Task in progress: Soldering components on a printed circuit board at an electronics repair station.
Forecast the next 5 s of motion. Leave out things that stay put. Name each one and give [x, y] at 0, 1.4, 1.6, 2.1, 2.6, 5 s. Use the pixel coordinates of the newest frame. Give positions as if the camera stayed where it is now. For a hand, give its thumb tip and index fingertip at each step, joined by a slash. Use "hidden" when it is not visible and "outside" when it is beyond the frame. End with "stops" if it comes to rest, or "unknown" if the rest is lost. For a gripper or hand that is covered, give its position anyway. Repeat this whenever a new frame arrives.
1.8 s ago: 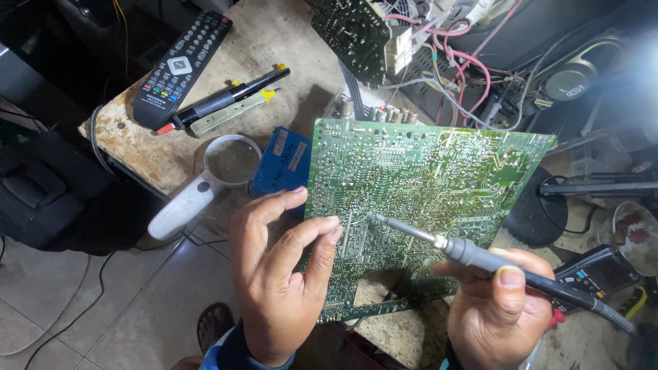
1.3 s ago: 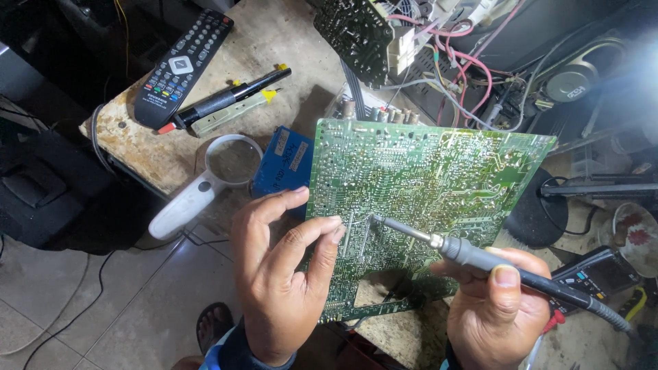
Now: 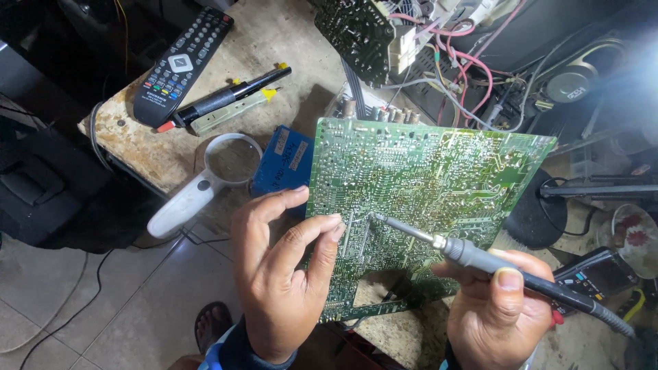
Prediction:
soldering iron with grey and black handle: [491, 265] [490, 263] [510, 265] [518, 260] [513, 258] outside
thin solder wire: [351, 221] [350, 220] [348, 220] [333, 218] [322, 222] hidden
left hand: [337, 224]/[334, 215] [336, 223]/[334, 215] [335, 225]/[334, 215] [318, 225]/[316, 217] [309, 226]/[304, 221] [295, 340]/[292, 335]
right hand: [511, 277]/[503, 254] [505, 272]/[492, 251] [533, 276]/[517, 255] [547, 272]/[532, 252] [545, 270]/[526, 255] outside

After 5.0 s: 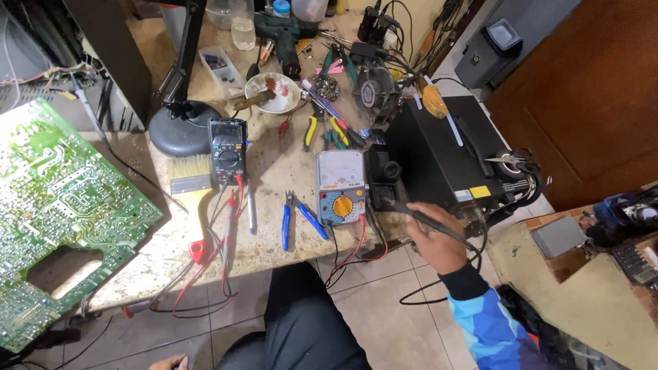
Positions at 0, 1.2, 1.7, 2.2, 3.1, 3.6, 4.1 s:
soldering iron with grey and black handle: [422, 217] [431, 207] [431, 216] [432, 210] [425, 209] [418, 226] [422, 224]
left hand: [189, 354]/[188, 353] [179, 355]/[180, 356] [177, 355]/[178, 357] stops
right hand: [410, 218]/[409, 208] [428, 208]/[427, 206] [418, 219]/[409, 208] [437, 208]/[434, 207] [425, 202]/[416, 221] [408, 230]/[405, 217] [415, 229]/[407, 217]

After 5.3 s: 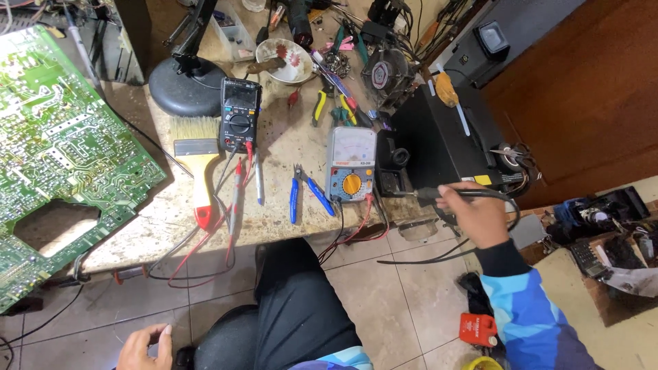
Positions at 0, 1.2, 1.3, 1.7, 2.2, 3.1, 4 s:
right hand: [443, 189]/[440, 192] [445, 210]/[442, 201] [444, 210]/[443, 199] [448, 197]/[445, 198] [449, 193]/[441, 210] [433, 200]/[436, 196] [439, 208]/[441, 200]

